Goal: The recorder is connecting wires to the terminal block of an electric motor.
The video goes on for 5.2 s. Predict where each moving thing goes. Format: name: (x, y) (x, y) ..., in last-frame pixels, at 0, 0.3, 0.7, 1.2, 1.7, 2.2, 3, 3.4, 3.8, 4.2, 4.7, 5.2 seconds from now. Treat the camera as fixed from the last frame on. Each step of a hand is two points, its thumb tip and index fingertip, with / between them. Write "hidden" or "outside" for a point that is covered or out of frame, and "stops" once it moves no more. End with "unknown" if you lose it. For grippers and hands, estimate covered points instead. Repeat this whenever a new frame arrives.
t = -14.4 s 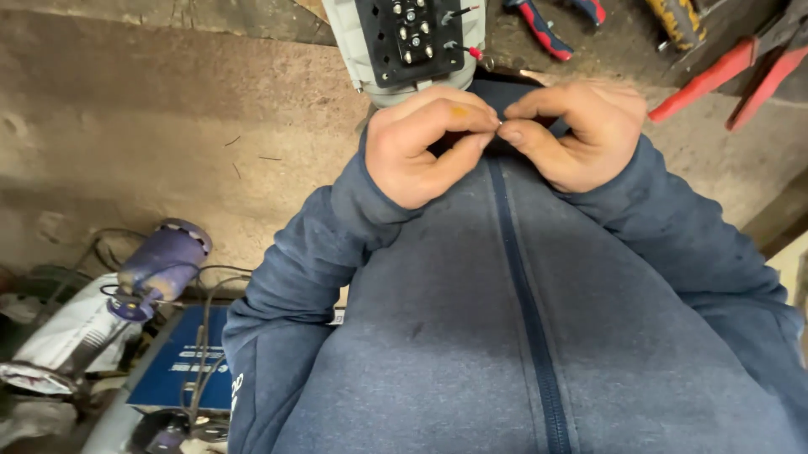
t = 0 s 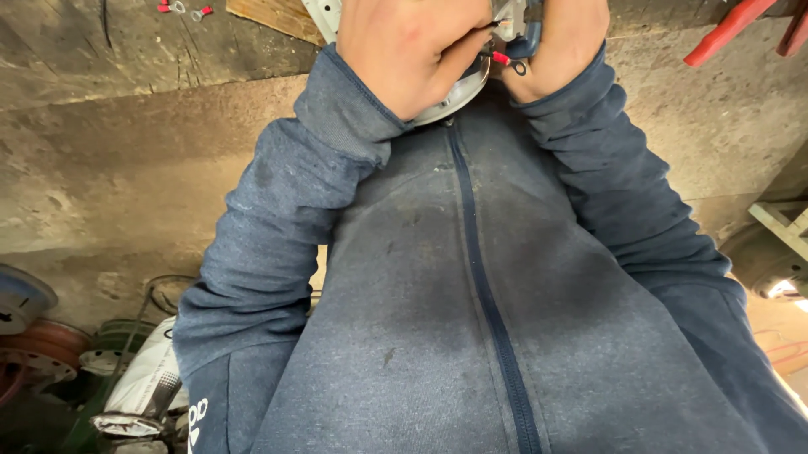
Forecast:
red and blue handled pliers: hidden hidden (524, 25) (517, 25) (513, 25) (637, 15) (504, 27) (501, 29) (500, 29) (502, 34) (504, 38) outside
black motor wire with stripped end: (485, 26) (486, 28) (506, 19) (498, 24) (491, 28) (470, 41) (473, 29) (472, 30) hidden hidden hidden (462, 37)
left hand: (471, 35)/(472, 27) (471, 40)/(474, 23) (488, 37)/(487, 16) (478, 47)/(468, 32) (476, 45)/(465, 37) (453, 54)/(442, 50) (454, 53)/(446, 41) (457, 52)/(447, 42) (458, 52)/(446, 43) (455, 51)/(444, 43) (456, 51)/(440, 49) (441, 63)/(433, 58)

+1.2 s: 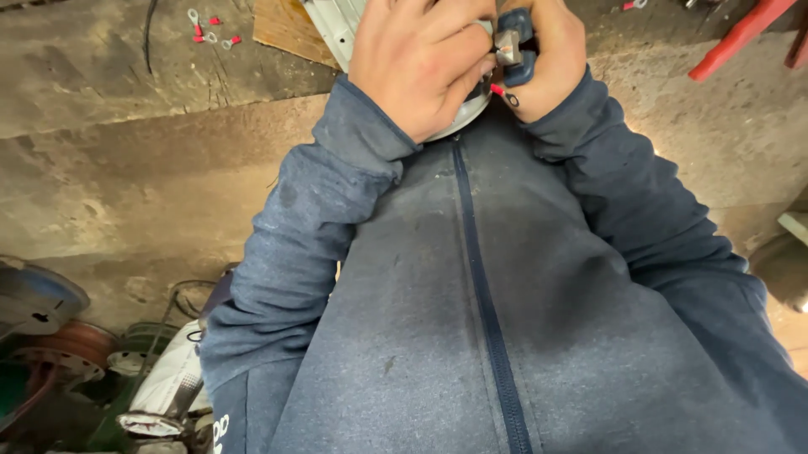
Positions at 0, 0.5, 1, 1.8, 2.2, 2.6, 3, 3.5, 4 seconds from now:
red and blue handled pliers: (514, 47) (511, 46) (630, 33) (503, 48) (500, 50) (499, 50) (501, 55) (503, 58) (673, 13)
black motor wire with stripped end: (492, 50) (486, 54) (467, 66) (469, 56) (468, 57) hidden hidden hidden (459, 63)
left hand: (474, 72)/(464, 59) (473, 70)/(462, 63) (452, 79)/(441, 76) (452, 78)/(445, 67) (455, 77)/(445, 68) (456, 77)/(444, 69) (453, 76)/(443, 69) (454, 76)/(439, 75) (440, 87)/(433, 83)
right hand: (494, 56)/(511, 34) (485, 65)/(494, 37) (571, 80)/(577, 42) (499, 60)/(505, 30) (494, 65)/(496, 33) (494, 62)/(496, 34) (485, 69)/(492, 52) (490, 85)/(490, 60) (680, 42)/outside

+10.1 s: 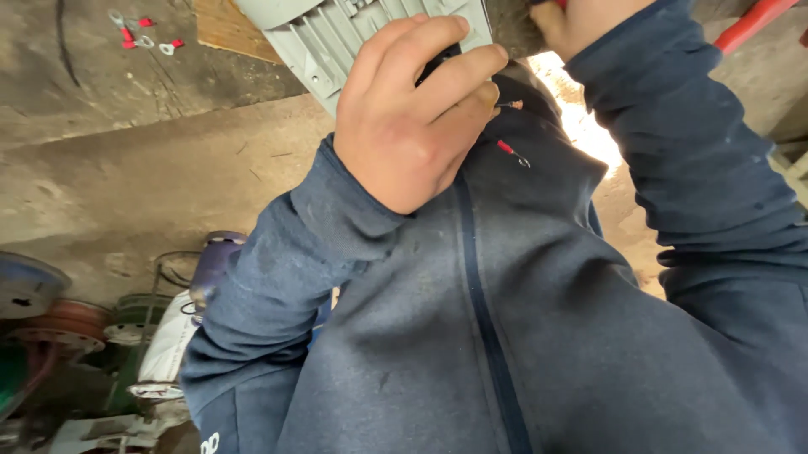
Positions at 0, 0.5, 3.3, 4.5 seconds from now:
red and blue handled pliers: (580, 51) (596, 57) stops
left hand: (471, 116)/(480, 91) (489, 132)/(490, 111) (489, 120)/(485, 112) (479, 115)/(482, 104)

